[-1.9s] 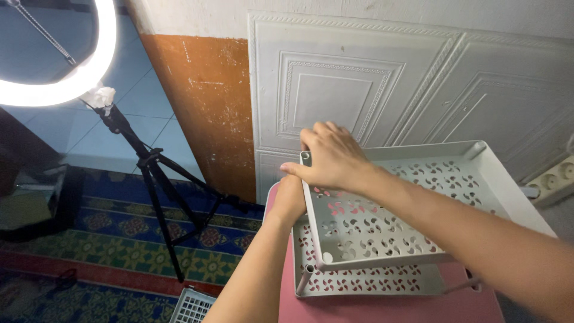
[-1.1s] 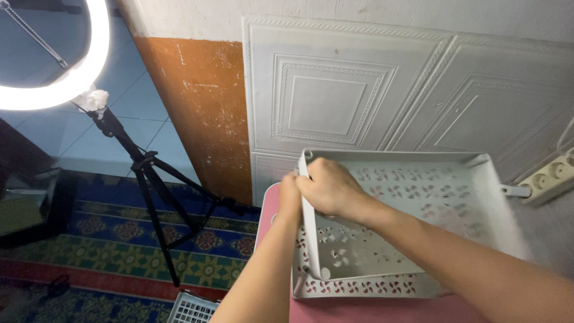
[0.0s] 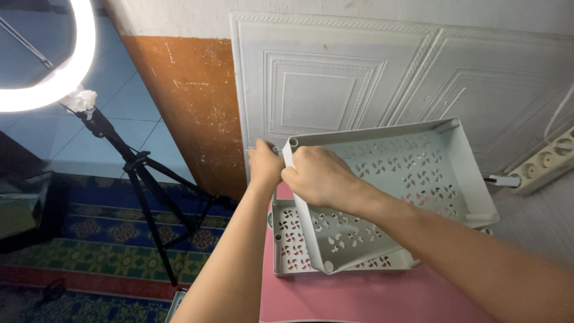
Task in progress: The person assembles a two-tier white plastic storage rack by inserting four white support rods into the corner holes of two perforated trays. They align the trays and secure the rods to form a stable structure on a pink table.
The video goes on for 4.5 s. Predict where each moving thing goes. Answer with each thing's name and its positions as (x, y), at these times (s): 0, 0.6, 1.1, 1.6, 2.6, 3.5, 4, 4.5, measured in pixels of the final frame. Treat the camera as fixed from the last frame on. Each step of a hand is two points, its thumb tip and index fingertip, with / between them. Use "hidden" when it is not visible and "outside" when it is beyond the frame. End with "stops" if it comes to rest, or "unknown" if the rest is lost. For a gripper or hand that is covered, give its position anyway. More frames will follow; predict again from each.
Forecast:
white perforated plastic tray: (390, 193) (407, 182) (427, 189) (439, 188) (531, 161) (512, 220) (461, 239) (446, 253)
white plastic support rod: (461, 259) (461, 259) (461, 259) (461, 259) (461, 259) (456, 242) (433, 233) (429, 240)
left hand: (287, 154)/(269, 149) (320, 138)/(308, 154) (360, 154)/(349, 162) (376, 140)/(361, 154) (440, 134)/(416, 133) (479, 239)/(475, 232) (451, 227)/(443, 220) (448, 232)/(447, 227)
right hand: (291, 171)/(307, 181) (304, 199)/(310, 199) (324, 207)/(346, 205) (419, 141)/(421, 111) (547, 109)/(549, 107) (559, 204)/(569, 205) (497, 233)/(505, 237) (475, 245)/(479, 249)

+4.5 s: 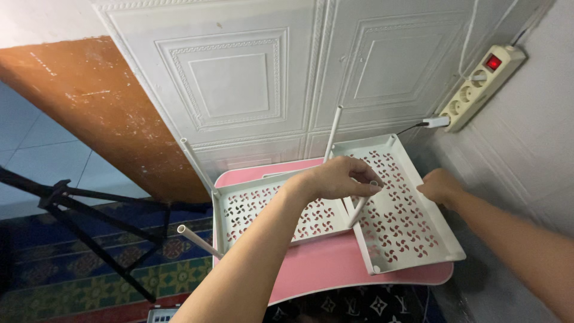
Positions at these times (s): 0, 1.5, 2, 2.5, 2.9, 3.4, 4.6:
white perforated plastic tray: (396, 206) (369, 236) stops
white perforated plastic tray: (280, 212) (280, 212) (280, 212) (263, 211) (265, 207) stops
white plastic support rod: (360, 206) (363, 217) (354, 217) (335, 200) (339, 199) (344, 198) (347, 189)
white plastic support rod: (200, 242) (190, 269) (185, 246) (168, 238) hidden hidden hidden
left hand: (377, 193)/(379, 187) (216, 211)/(216, 212) (205, 180)/(208, 199) (179, 161)/(178, 195) (199, 173)/(196, 203) (182, 166)/(204, 195) (197, 162)/(207, 179)
right hand: (421, 192)/(426, 194) (337, 162)/(327, 174) (371, 140)/(342, 186) (333, 131)/(328, 166) (331, 144)/(333, 169) (364, 136)/(350, 173) (342, 178)/(344, 183)

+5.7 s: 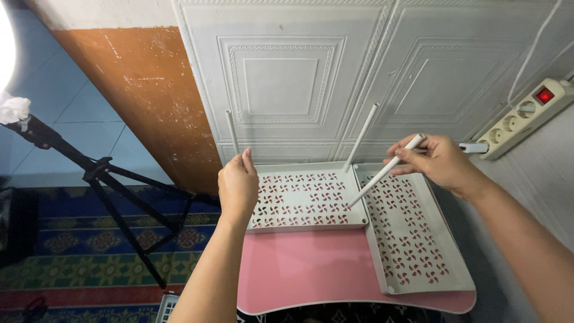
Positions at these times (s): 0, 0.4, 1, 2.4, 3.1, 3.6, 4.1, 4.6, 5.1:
white plastic support rod: (386, 170) (406, 150) (403, 152) hidden hidden hidden hidden hidden hidden
white plastic support rod: hidden hidden hidden hidden (231, 200) (233, 198) (231, 192) (231, 184) (223, 203)
left hand: (248, 149)/(251, 165) (242, 150)/(250, 174) (237, 152)/(248, 175) (241, 157)/(247, 177) (241, 191)/(243, 186) (241, 193)/(242, 189) (238, 184)/(236, 181) (242, 180)/(231, 187) (233, 198)/(231, 195)
right hand: (398, 151)/(390, 153) (445, 129)/(438, 136) (437, 173)/(416, 167) (356, 198)/(358, 197) (289, 239)/(278, 226) (343, 135)/(345, 129) (374, 110)/(378, 106) (369, 114)/(372, 111) (371, 118)/(374, 112)

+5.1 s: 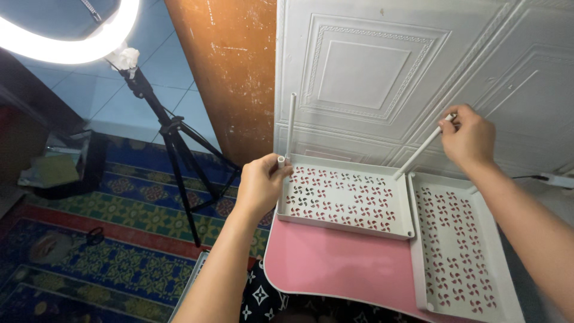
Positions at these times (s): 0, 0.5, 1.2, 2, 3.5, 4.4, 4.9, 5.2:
white plastic support rod: (281, 172) (287, 176) (282, 180) (282, 178) (287, 176) (311, 163) (371, 146) (381, 144)
left hand: (291, 169)/(289, 166) (297, 177)/(294, 171) (289, 214)/(285, 198) (283, 214)/(288, 203) (279, 207)/(284, 204) (281, 208)/(286, 205) (300, 200)/(294, 199) (357, 146)/(353, 155)
right hand: (441, 120)/(446, 115) (346, 150)/(348, 133) (277, 178)/(280, 180) (271, 176)/(275, 176) (272, 158)/(286, 184) (320, 129)/(311, 162) (406, 134)/(388, 144) (434, 153)/(416, 155)

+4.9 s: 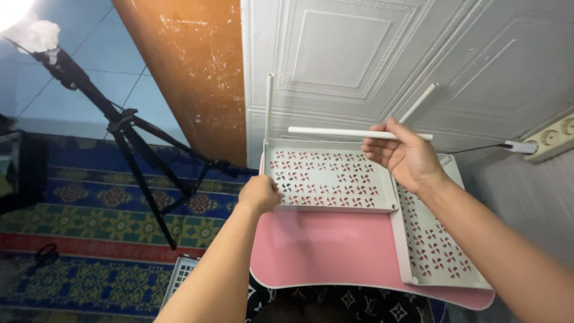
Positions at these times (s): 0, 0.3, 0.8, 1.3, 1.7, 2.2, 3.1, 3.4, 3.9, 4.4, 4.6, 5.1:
white perforated plastic tray: (328, 178) (328, 178) (328, 178) (328, 178) (329, 173) (328, 189) (322, 203) stops
white plastic support rod: (359, 134) (368, 132) (408, 159) (426, 179) (412, 199) (405, 203) stops
white plastic support rod: (413, 108) (413, 108) (413, 108) (413, 108) (413, 108) (413, 108) (409, 148) (412, 150) (412, 150) (413, 151) (412, 151) (418, 144)
white plastic support rod: (268, 109) (268, 109) (268, 109) (268, 109) (268, 109) (268, 109) (262, 109) (266, 117) (274, 132) (277, 126) (278, 123) (281, 116)
left hand: (282, 195)/(276, 194) (343, 135)/(338, 144) (405, 132)/(404, 137) (377, 149)/(373, 147) (319, 203)/(314, 190) (301, 226)/(303, 220) (278, 90)/(261, 92) (273, 90)/(277, 99) (276, 95)/(277, 98) (277, 98)/(275, 99) (286, 107)/(270, 91) (311, 134)/(303, 97)
right hand: (395, 119)/(376, 131) (425, 138)/(406, 141) (440, 195)/(428, 193) (439, 210)/(436, 210) (423, 217)/(422, 218) (417, 165)/(415, 161) (429, 120)/(410, 139) (444, 112)/(412, 139) (434, 114)/(411, 142) (433, 111)/(413, 139) (435, 112)/(411, 141) (435, 121)/(413, 142)

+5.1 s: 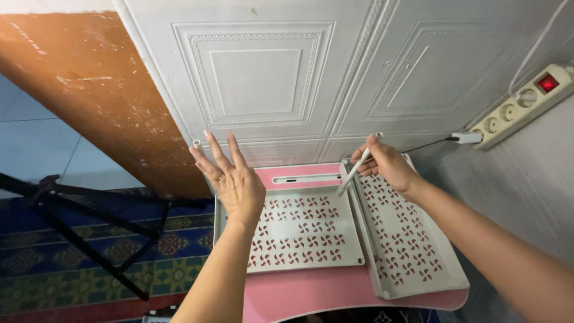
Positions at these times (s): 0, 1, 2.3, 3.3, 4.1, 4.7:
white plastic support rod: (359, 163) (350, 168) (344, 165) (351, 158) (362, 128) (392, 164)
left hand: (245, 172)/(228, 136) (268, 262)/(291, 201) (268, 254)/(290, 198) (266, 253)/(289, 196) (267, 252)/(289, 196) (275, 248)/(287, 198)
right hand: (370, 138)/(356, 160) (367, 124)/(376, 156) (360, 128)/(370, 157) (373, 118)/(375, 147) (388, 85)/(390, 119) (423, 158)/(412, 164)

